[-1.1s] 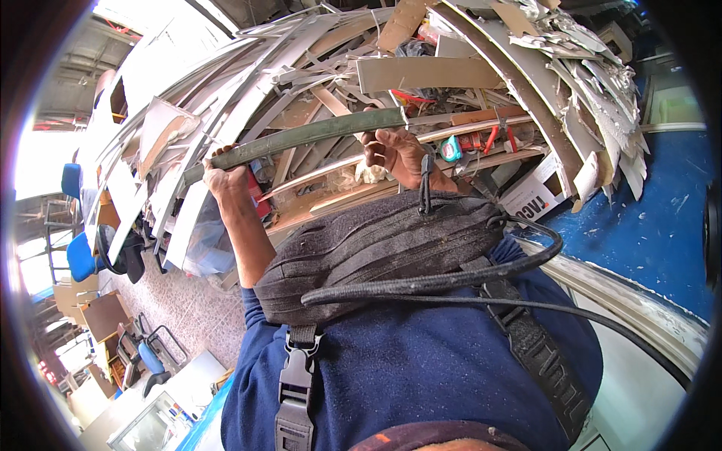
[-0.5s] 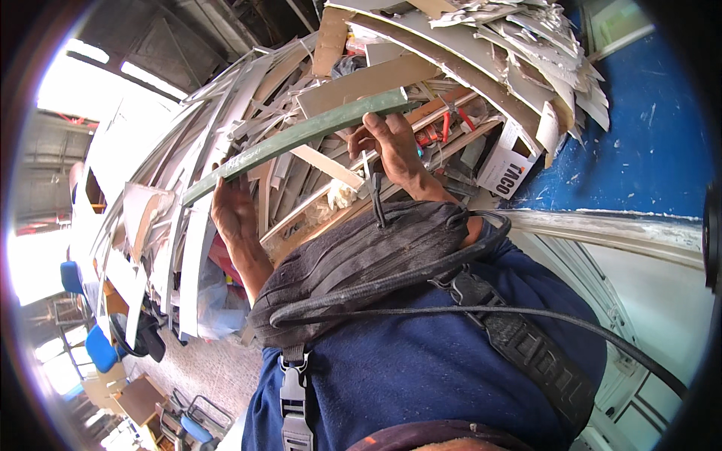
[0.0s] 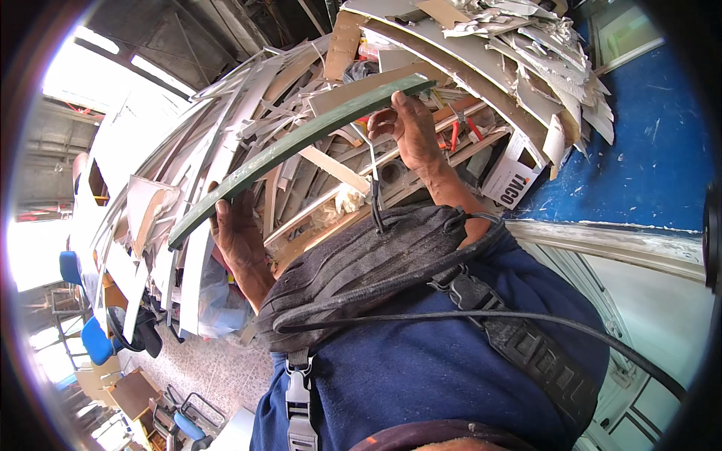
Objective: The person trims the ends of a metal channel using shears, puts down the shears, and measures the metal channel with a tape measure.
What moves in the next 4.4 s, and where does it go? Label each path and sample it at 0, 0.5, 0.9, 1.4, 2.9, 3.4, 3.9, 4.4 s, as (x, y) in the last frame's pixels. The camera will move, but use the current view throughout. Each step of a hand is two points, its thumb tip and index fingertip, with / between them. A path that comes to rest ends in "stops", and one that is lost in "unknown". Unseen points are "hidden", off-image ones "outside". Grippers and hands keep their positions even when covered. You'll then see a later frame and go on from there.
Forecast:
green metal channel: (292, 142) (290, 142) (291, 142) (292, 160) (241, 210) (225, 197) (254, 190) (213, 202)
teal tape measure: (426, 155) (426, 155) (426, 155) (426, 155) (442, 143) (305, 162) (279, 189) (360, 184)
right hand: (398, 93)/(381, 97) (390, 93)/(374, 99) (392, 96)/(374, 100) (369, 121)/(354, 111) (448, 135)/(438, 136) (316, 171)/(300, 142) (295, 196)/(261, 154) (355, 177)/(351, 182)

